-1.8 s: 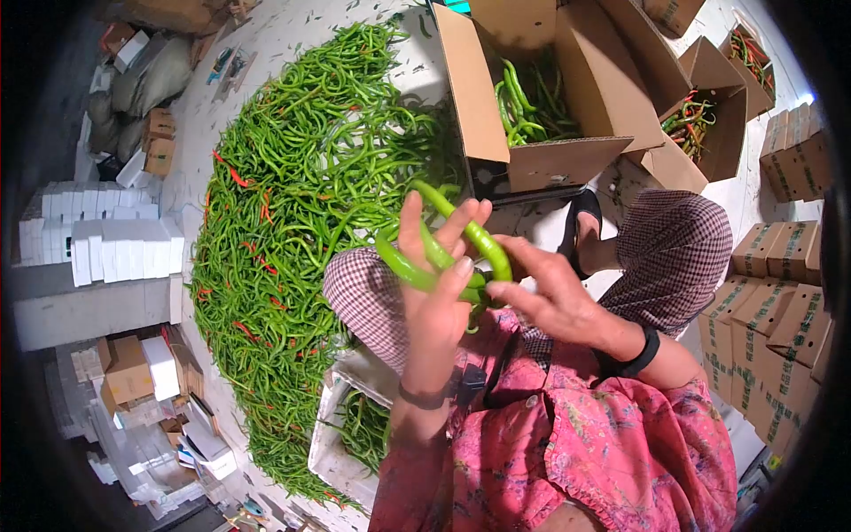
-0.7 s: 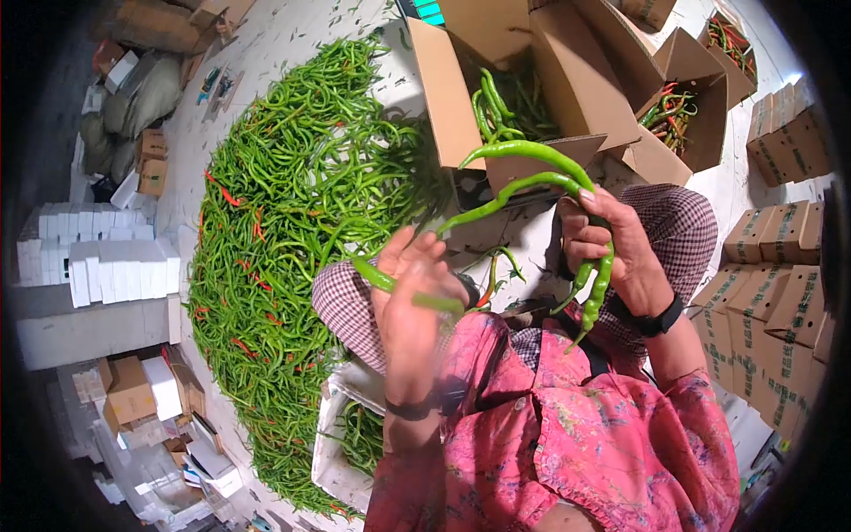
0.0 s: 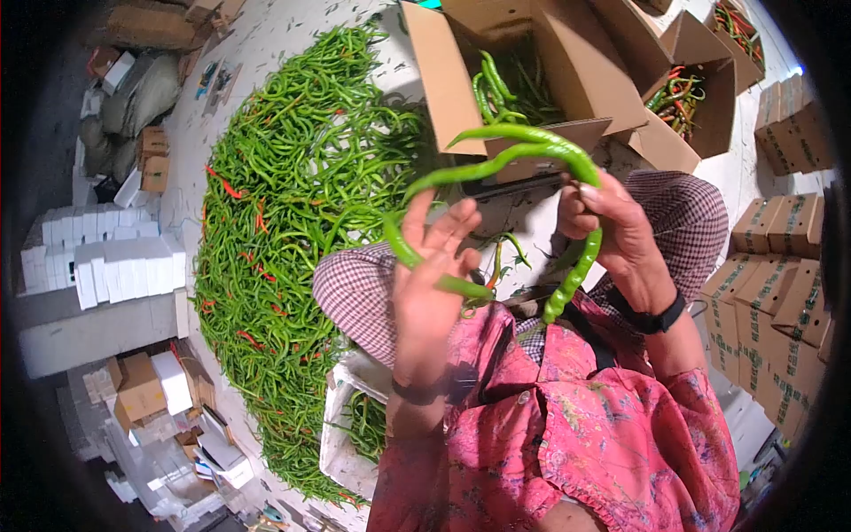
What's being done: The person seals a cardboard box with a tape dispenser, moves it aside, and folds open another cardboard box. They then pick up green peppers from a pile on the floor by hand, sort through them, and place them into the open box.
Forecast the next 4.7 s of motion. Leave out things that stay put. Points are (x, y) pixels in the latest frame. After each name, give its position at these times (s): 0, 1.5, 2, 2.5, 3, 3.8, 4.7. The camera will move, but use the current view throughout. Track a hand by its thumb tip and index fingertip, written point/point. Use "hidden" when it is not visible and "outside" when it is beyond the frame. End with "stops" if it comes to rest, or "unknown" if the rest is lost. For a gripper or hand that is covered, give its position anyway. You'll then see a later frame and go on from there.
pair of long green peppers: (574, 165) (547, 201) (559, 183) (609, 3) (487, 92) hidden hidden
long green pepper with hooked end: (420, 266) (545, 214) (305, 354) hidden hidden hidden hidden
left hand: (437, 249)/(426, 191) (468, 208)/(463, 184) (212, 331)/(232, 314) (353, 370)/(350, 350) (367, 292)/(371, 286) (348, 233)/(334, 214) (393, 152)/(395, 138)
right hand: (586, 191)/(563, 171) (553, 203)/(523, 197) (572, 190)/(542, 191) (636, 10)/(591, 7) (557, 38)/(551, 43) (485, 226)/(484, 233) (484, 218)/(483, 225)

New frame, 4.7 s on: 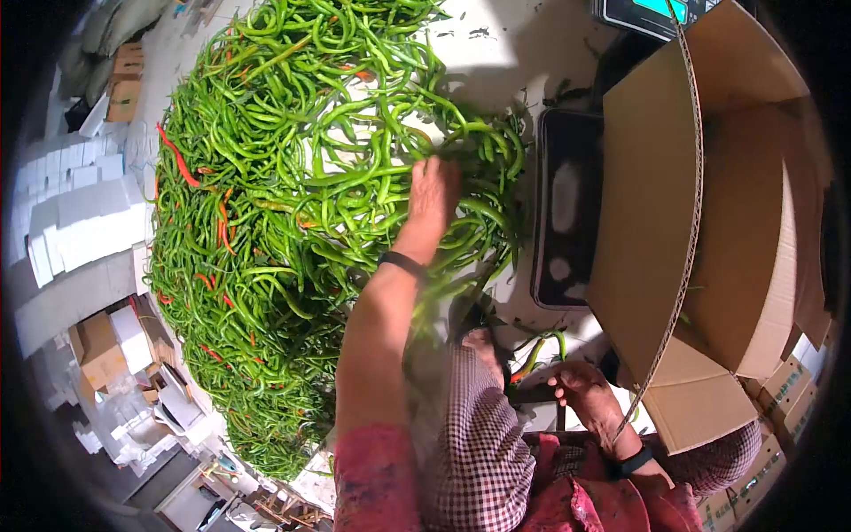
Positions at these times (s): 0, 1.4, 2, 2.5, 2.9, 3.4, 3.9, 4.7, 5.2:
large bunch of green peppers: (428, 180) (237, 214) outside outside outside outside (433, 523) outside outside
green pepper: hidden hidden hidden hidden hidden hidden hidden (597, 520) outside
C-shaped green pepper: hidden hidden hidden outside (549, 530) outside (544, 510) (549, 528) outside
left hand: (446, 187)/(455, 163) (260, 255)/(235, 220) outside/(202, 524) outside outside outside (476, 528)/(438, 510) outside/(488, 527) outside/(534, 523)
right hand: (565, 373)/(558, 374) (544, 406)/(537, 404) outside outside outside outside/(508, 527) outside unknown

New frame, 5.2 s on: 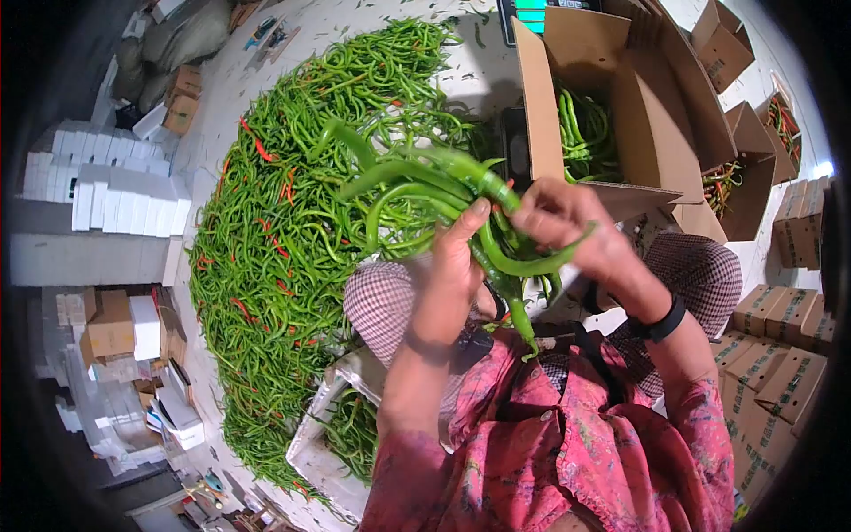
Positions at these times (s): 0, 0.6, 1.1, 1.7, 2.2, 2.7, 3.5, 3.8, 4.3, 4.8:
large bunch of green peppers: (455, 206) (460, 205) (460, 214) (449, 219) (444, 225) (444, 219) (465, 227) (466, 228) (466, 230) (456, 236)
green pepper: (487, 181) (294, 394) hidden hidden hidden hidden hidden hidden hidden hidden
red-tipped green pepper: hidden (511, 237) (522, 253) (606, 158) (118, 396) hidden hidden hidden hidden hidden
C-shaped green pepper: (512, 267) (526, 247) (531, 264) (522, 251) (510, 249) (497, 246) (609, 185) (656, 128) hidden hidden
long glossy green pepper: hidden hidden hidden hidden hidden hidden (526, 283) (516, 282) (518, 269) (577, 252)
left hand: (484, 204)/(482, 179) (481, 198)/(482, 178) (473, 205)/(485, 187) (458, 209)/(464, 183) (476, 196)/(483, 192) (464, 208)/(471, 196) (470, 220)/(484, 201) (466, 218)/(481, 197) (464, 210)/(477, 194) (473, 218)/(479, 183)
right hand: (521, 220)/(530, 222) (374, 415)/(367, 392) (567, 290)/(564, 261) (635, 214)/(638, 192) (304, 465)/(275, 353) (515, 278)/(521, 248) (619, 189)/(598, 186) (663, 142)/(638, 139) (544, 299)/(547, 278) (601, 286)/(585, 282)

